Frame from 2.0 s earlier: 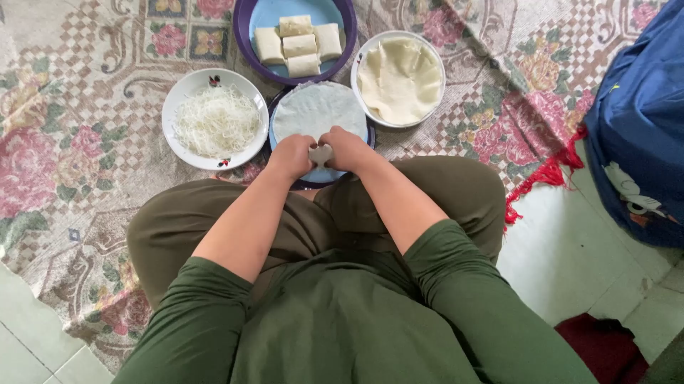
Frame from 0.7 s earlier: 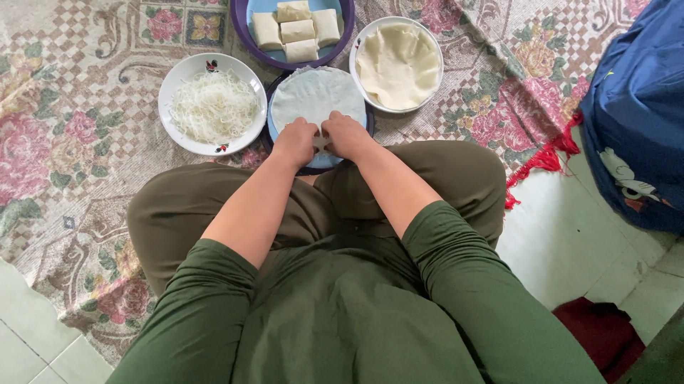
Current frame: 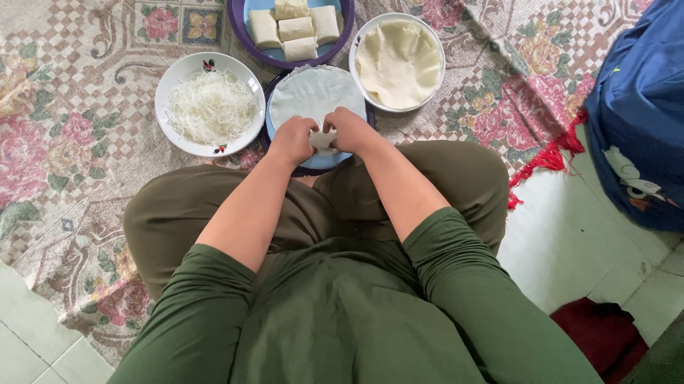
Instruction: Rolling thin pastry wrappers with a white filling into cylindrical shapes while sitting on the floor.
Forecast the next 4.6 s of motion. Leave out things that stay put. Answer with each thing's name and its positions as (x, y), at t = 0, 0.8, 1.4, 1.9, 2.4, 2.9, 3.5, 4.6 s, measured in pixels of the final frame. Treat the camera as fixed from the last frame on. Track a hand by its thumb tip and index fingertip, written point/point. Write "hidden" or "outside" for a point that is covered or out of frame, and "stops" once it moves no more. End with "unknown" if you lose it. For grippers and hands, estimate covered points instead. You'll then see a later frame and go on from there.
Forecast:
right hand: (332, 144)/(327, 133) (330, 148)/(322, 127) (331, 143)/(324, 133) (324, 147)/(323, 138) (330, 148)/(321, 129) (331, 140)/(327, 134) (329, 142)/(327, 138) (332, 150)/(325, 115)

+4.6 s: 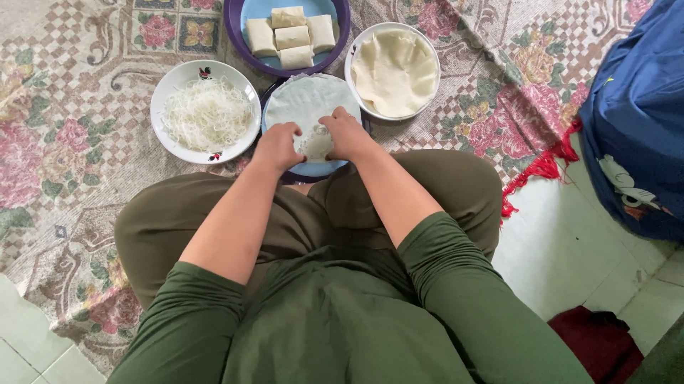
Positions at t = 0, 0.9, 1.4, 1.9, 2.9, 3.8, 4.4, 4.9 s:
left hand: (300, 156)/(298, 135) (305, 152)/(310, 134) (304, 154)/(309, 140) (305, 154)/(310, 131) (285, 144)/(282, 152) (286, 148)/(288, 150) (307, 135)/(315, 136) (291, 152)/(293, 136)
right hand: (328, 158)/(321, 123) (327, 158)/(322, 138) (324, 170)/(319, 138) (329, 157)/(323, 140) (327, 134)/(325, 126) (332, 141)/(326, 134) (332, 140)/(325, 137) (334, 137)/(316, 126)

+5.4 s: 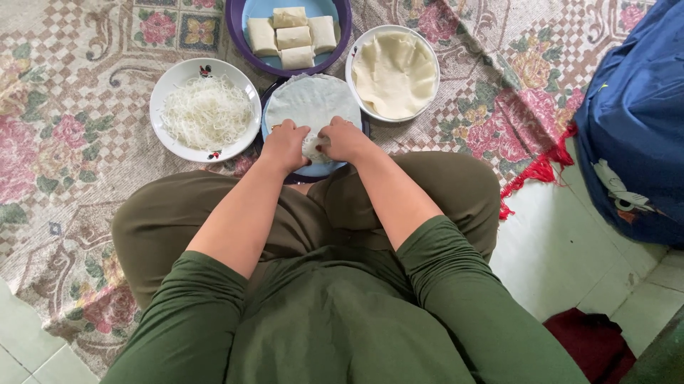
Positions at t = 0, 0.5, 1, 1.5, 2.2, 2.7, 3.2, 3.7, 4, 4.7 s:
left hand: (305, 158)/(306, 133) (302, 155)/(307, 138) (290, 144)/(290, 133) (296, 153)/(297, 143) (307, 153)/(310, 140) (311, 162)/(313, 135) (234, 121)/(219, 109) (216, 110)/(215, 109) (181, 92)/(175, 77) (169, 79)/(170, 66)
right hand: (324, 147)/(321, 138) (325, 152)/(322, 140) (331, 127)/(324, 122) (335, 137)/(325, 132) (332, 143)/(324, 133) (331, 142)/(326, 140) (327, 131)/(324, 127) stops

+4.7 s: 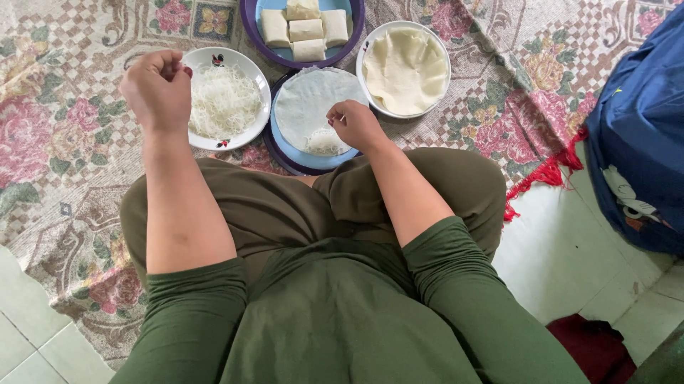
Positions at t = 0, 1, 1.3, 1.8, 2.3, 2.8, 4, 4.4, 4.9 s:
left hand: (181, 70)/(182, 56) (316, 132)/(323, 128) (312, 141)/(315, 139) (300, 130)/(310, 128) (302, 149)/(310, 130) (297, 144)/(304, 139) (307, 154)/(310, 126) (308, 149)/(313, 138) (311, 152)/(311, 138)
right hand: (334, 123)/(330, 121) (343, 112)/(338, 108) (333, 135)/(327, 129) (339, 135)/(324, 122) (343, 142)/(327, 134) (349, 137)/(336, 130) (326, 159)/(322, 129) (327, 153)/(326, 137) (329, 144)/(327, 144)

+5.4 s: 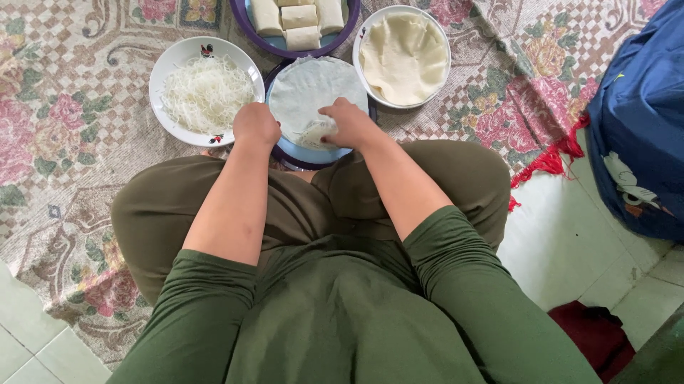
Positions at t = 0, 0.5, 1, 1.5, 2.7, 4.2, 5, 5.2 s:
left hand: (275, 123)/(265, 122) (274, 122)/(264, 125) (274, 122)/(267, 122) (294, 131)/(297, 135) (305, 136)/(299, 134) (297, 108)/(298, 115) (277, 124)/(265, 123) (273, 118)/(264, 120)
right hand: (324, 139)/(322, 113) (323, 145)/(322, 126) (330, 125)/(326, 112) (337, 126)/(332, 123) (332, 126)/(327, 119) (321, 99)/(319, 90) (320, 129)/(321, 126) (322, 120)/(323, 112)

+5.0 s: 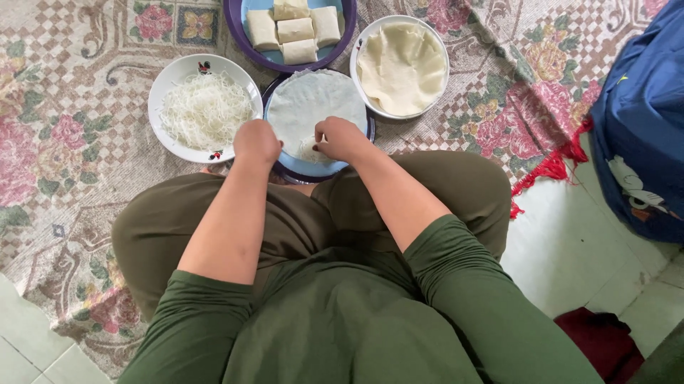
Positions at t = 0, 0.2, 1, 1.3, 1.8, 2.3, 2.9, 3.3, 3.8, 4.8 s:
thin round pastry wrapper: (315, 111) (315, 111) (315, 111) (315, 111) (315, 111) (317, 112) (322, 113) (330, 114) (333, 114) (319, 113)
left hand: (276, 142)/(264, 141) (272, 136)/(263, 138) (270, 133)/(264, 140) (268, 132)/(263, 138) (270, 129)/(263, 125) (267, 123)/(270, 126) (298, 126)/(292, 114) (315, 134)/(312, 127) (317, 142)/(316, 134) (318, 145)/(314, 142)
right hand: (319, 146)/(320, 143) (320, 139)/(321, 130) (317, 161)/(307, 128) (337, 128)/(341, 111) (332, 138)/(333, 130) (333, 140)/(333, 133) (342, 131)/(343, 125) (364, 128)/(366, 127) (362, 126)/(373, 125) (321, 131)/(324, 132)

